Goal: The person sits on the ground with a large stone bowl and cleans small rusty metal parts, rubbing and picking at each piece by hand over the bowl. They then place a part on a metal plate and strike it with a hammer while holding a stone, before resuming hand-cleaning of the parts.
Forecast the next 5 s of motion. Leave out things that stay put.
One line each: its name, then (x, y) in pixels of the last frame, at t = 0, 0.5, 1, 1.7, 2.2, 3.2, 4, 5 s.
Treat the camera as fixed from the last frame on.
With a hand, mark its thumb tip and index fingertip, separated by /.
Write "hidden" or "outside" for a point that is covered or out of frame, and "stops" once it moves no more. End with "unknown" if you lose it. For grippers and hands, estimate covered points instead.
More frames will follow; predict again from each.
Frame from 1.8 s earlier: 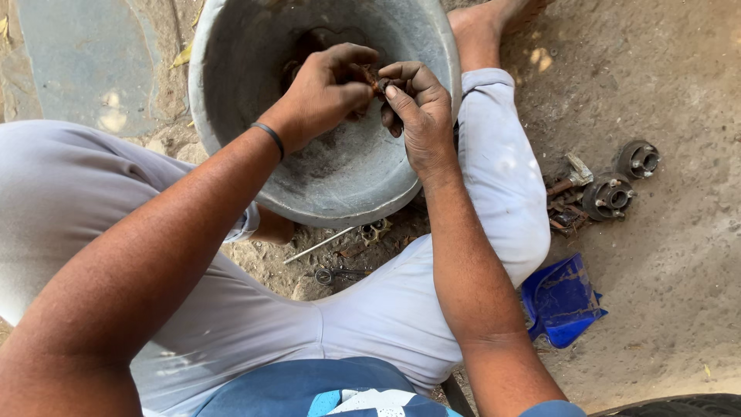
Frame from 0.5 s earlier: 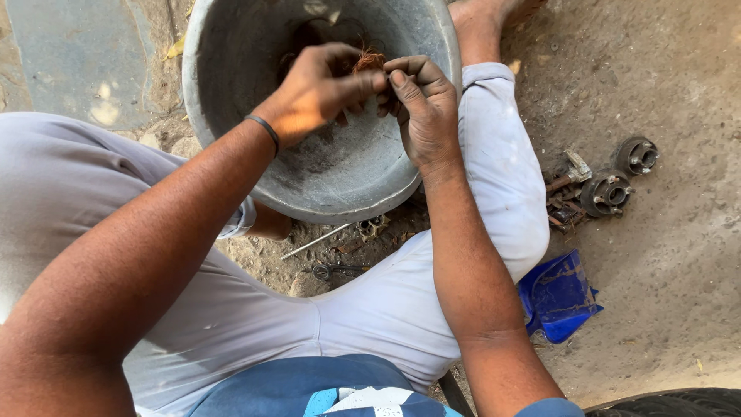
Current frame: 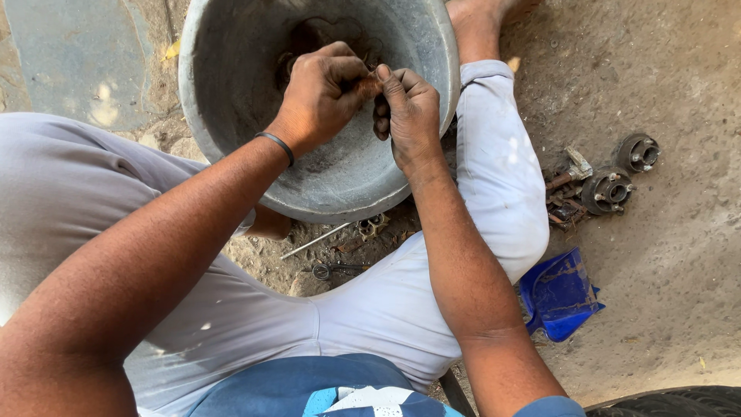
tangled rusty copper wire bundle: (370, 79) (353, 63) (350, 69) (340, 62) (371, 56) (355, 82) (363, 69) (368, 80)
left hand: (377, 84)/(368, 82) (354, 50)/(348, 67) (361, 59)/(361, 70) (351, 56)/(343, 63) (366, 66)/(367, 65) (350, 75)/(352, 74) (351, 62)/(353, 66) (356, 68)/(362, 66)
right hand: (382, 69)/(379, 93) (359, 88)/(362, 81) (368, 84)/(372, 70) (355, 95)/(359, 90) (383, 79)/(379, 69) (358, 87)/(361, 106) (357, 80)/(371, 84) (382, 69)/(378, 77)

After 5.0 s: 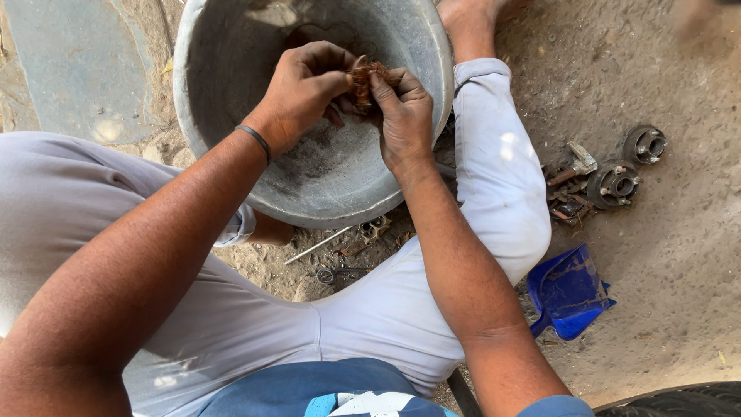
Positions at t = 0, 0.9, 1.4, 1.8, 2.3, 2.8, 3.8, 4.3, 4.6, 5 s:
tangled rusty copper wire bundle: (364, 83) (352, 90) (290, 49) (329, 71) (343, 70) (352, 69) (359, 90) (351, 76) (352, 73) (350, 87)
left hand: (351, 72)/(358, 70) (352, 50)/(358, 78) outside/(290, 8) (308, 36)/(332, 33) (346, 78)/(352, 49) (363, 87)/(358, 50) (354, 82)/(372, 68) (335, 82)/(354, 44) (345, 68)/(354, 59) (358, 65)/(345, 74)
right hand: (377, 73)/(374, 81) (395, 67)/(385, 107) (328, 127)/(346, 161) (332, 128)/(351, 90) (365, 91)/(376, 79) (369, 72)/(367, 73) (377, 81)/(376, 86) (360, 82)/(361, 47) (355, 79)/(357, 84) (362, 67)/(365, 79)

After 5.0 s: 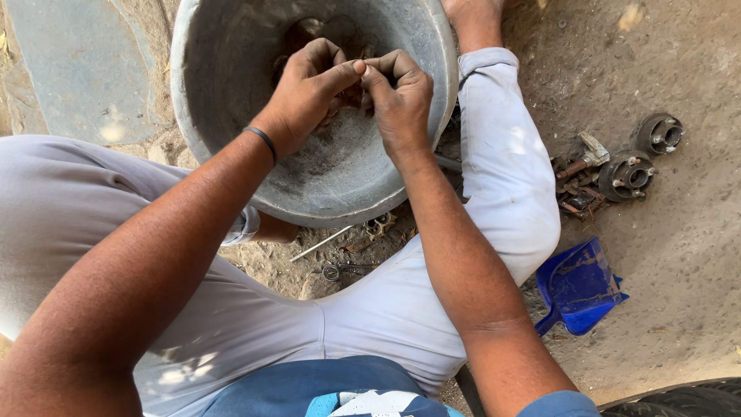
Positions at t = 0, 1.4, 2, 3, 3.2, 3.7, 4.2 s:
tangled rusty copper wire bundle: (351, 83) (325, 92) (334, 63) (353, 65) (353, 67) (359, 83) (362, 80)
left hand: (358, 61)/(346, 70) (306, 79)/(300, 85) (319, 56)/(349, 48) (348, 69)/(347, 74) (345, 68)/(344, 67) (345, 52)/(345, 57) (367, 98)/(355, 82)
right hand: (363, 63)/(366, 75) (340, 95)/(345, 101) (360, 104)/(366, 93) (355, 84)/(355, 75) (359, 84)/(359, 77) (363, 70)/(371, 66) (371, 72)/(379, 88)

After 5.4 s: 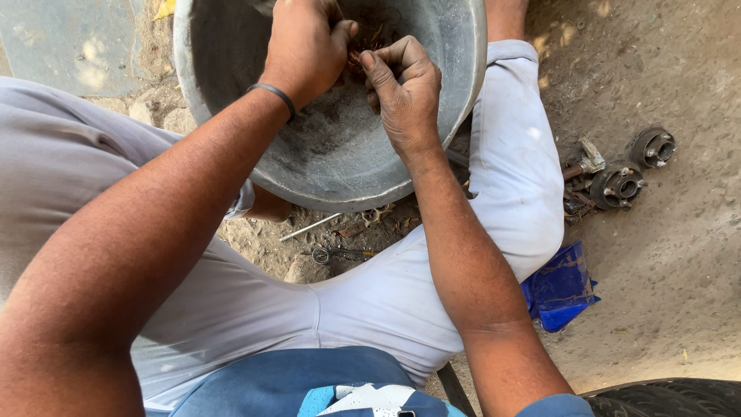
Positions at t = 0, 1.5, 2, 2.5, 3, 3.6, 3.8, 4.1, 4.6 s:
tangled rusty copper wire bundle: (357, 56) (366, 60) (416, 47) (393, 36) (368, 43) (374, 42) (379, 41) stops
left hand: (353, 20)/(342, 35) (358, 10)/(352, 23) outside (346, 61)/(335, 48) (366, 20)/(379, 19) (372, 36)/(379, 35) (371, 14)/(369, 26) (368, 31)/(369, 29) (367, 50)/(361, 33)
right hand: (365, 56)/(376, 69) (383, 46)/(386, 76) (442, 46)/(430, 66) (416, 45)/(409, 59) (380, 53)/(378, 47) (384, 48)/(391, 50) (396, 55)/(404, 60) (413, 45)/(415, 47) (385, 52)/(397, 47)

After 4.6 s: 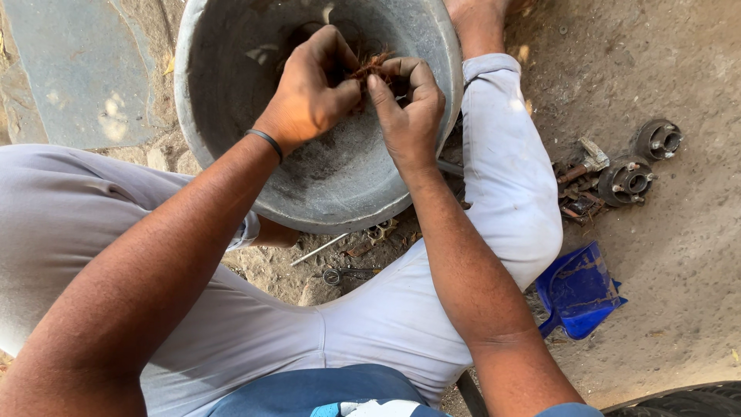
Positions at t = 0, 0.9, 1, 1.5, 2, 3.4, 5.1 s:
tangled rusty copper wire bundle: (368, 70) (360, 69) (361, 69) (339, 39) (357, 68) (371, 75) (329, 52)
left hand: (355, 81)/(347, 67) (362, 77)/(359, 70) (366, 72)/(361, 70) (320, 13)/(331, 35) (345, 47)/(351, 61) (369, 67)/(361, 69) (325, 40)/(305, 29)
right hand: (372, 81)/(383, 75) (385, 78)/(389, 82) (391, 76)/(396, 78) (387, 72)/(391, 72) (371, 76)/(377, 84) (383, 65)/(389, 76) (385, 84)/(400, 48)

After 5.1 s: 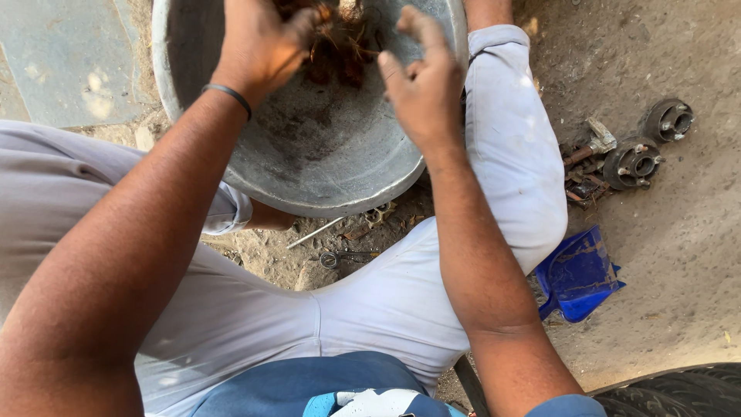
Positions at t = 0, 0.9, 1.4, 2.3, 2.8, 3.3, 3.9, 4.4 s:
tangled rusty copper wire bundle: (324, 23) (344, 39) (341, 38) (337, 36) (355, 44) (352, 47) (352, 46) (321, 88)
left hand: (320, 10)/outside (337, 28)/(338, 25) unknown
right hand: (384, 58)/(400, 19) (367, 70)/(340, 74) (337, 110)/(339, 80) (360, 74)/(365, 38) (373, 49)/(370, 40) (361, 54)/(361, 52) (369, 44)/(360, 88) (336, 108)/(357, 139)

